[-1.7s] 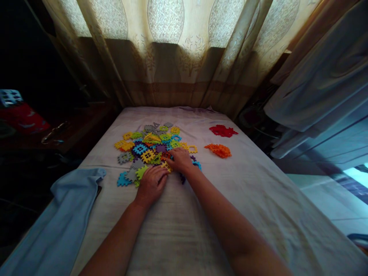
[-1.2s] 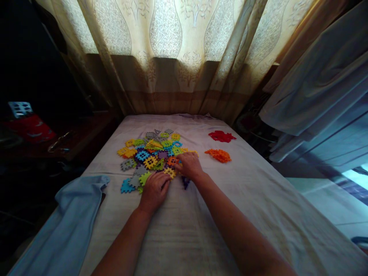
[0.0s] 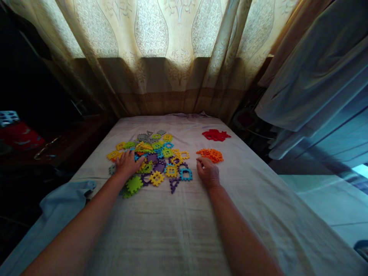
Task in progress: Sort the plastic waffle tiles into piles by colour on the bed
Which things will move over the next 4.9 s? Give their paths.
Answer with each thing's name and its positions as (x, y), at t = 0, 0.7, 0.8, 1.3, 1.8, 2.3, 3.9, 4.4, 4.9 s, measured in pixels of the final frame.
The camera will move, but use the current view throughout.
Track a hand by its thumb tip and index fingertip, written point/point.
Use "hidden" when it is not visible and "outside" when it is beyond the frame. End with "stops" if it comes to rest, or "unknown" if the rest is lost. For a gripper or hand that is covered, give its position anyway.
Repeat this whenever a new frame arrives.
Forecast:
orange waffle tile: hidden hidden (153, 156) (152, 155) (158, 156) (184, 162) (206, 162) stops
orange open-frame tile: hidden hidden hidden hidden hidden hidden (120, 155) (115, 147) (188, 149)
left hand: (141, 157)/(135, 152) (159, 162)/(160, 157) (153, 158)/(154, 156) (151, 157)/(150, 154) (155, 155)/(155, 151) (170, 166)/(170, 162) (128, 157)/(124, 155) (114, 148)/(111, 149) (183, 149)/(183, 148)
right hand: (198, 162)/(195, 160) (198, 162)/(194, 161) (197, 163)/(194, 161) (198, 163)/(194, 161) (192, 162)/(190, 159) (188, 161)/(186, 162) (226, 161)/(225, 158) stops

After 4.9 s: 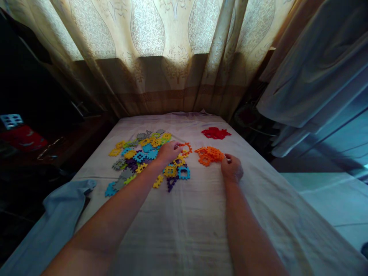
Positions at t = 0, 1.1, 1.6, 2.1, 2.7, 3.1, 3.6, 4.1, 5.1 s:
pile of orange tiles: (210, 155) (191, 140) (187, 131) (190, 133) stops
heap of mixed-colour tiles: (148, 159) (148, 159) (148, 159) (148, 159) (145, 160) (146, 164) stops
yellow waffle tile: hidden (175, 177) (175, 177) (175, 177) (175, 177) (175, 177) (175, 177) (175, 178) (200, 179)
left hand: (181, 149)/(182, 147) (151, 176)/(154, 164) (151, 176)/(153, 168) (144, 172)/(145, 162) (137, 167)/(135, 157) (151, 180)/(152, 170) (146, 200)/(149, 193) (149, 205)/(154, 195) (148, 202)/(149, 189)
right hand: (226, 159)/(224, 156) (186, 144)/(193, 136) (181, 132)/(190, 127) (155, 133)/(159, 129) (146, 167)/(143, 156) (180, 163)/(178, 159) (180, 184)/(180, 179) (173, 190)/(173, 191) (196, 175)/(191, 172)

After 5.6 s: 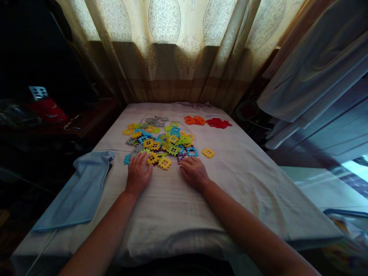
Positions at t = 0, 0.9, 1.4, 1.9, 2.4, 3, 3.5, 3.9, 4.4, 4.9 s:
yellow waffle tile: (164, 163) (200, 150) hidden hidden hidden hidden hidden hidden hidden hidden
yellow waffle tile: hidden hidden (194, 142) (185, 147) (211, 148) (206, 152) (206, 152) hidden hidden hidden
yellow waffle tile: (152, 158) (154, 161) (154, 161) (154, 161) (154, 161) (157, 163) (166, 166) (200, 147) (210, 149) (210, 149)
left hand: (150, 165)/(150, 155) (149, 165)/(146, 155) (152, 166)/(149, 156) (154, 169)/(151, 158) (154, 169)/(153, 159) (154, 170)/(155, 159) (164, 172)/(164, 159) (164, 169)/(164, 155) (164, 141)/(164, 134) (160, 151)/(162, 150)
right hand: (181, 166)/(177, 165) (195, 150)/(200, 146) (197, 148)/(197, 145) (188, 153)/(187, 151) (210, 149)/(215, 147) (201, 151)/(199, 148) (170, 166)/(168, 159) (203, 146)/(204, 142) (217, 147)/(217, 144) (208, 148)/(205, 145)

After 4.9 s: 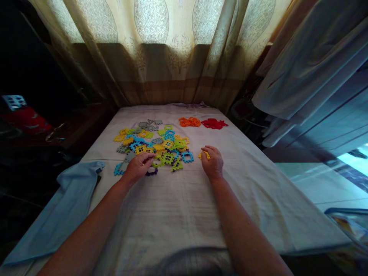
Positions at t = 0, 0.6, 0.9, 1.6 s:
left hand: (153, 159)/(155, 157) (157, 173)/(157, 160) (162, 180)/(162, 165) (158, 176)/(160, 167)
right hand: (204, 152)/(201, 149) (165, 168)/(160, 166) (178, 152)/(178, 143) (184, 151)/(187, 149)

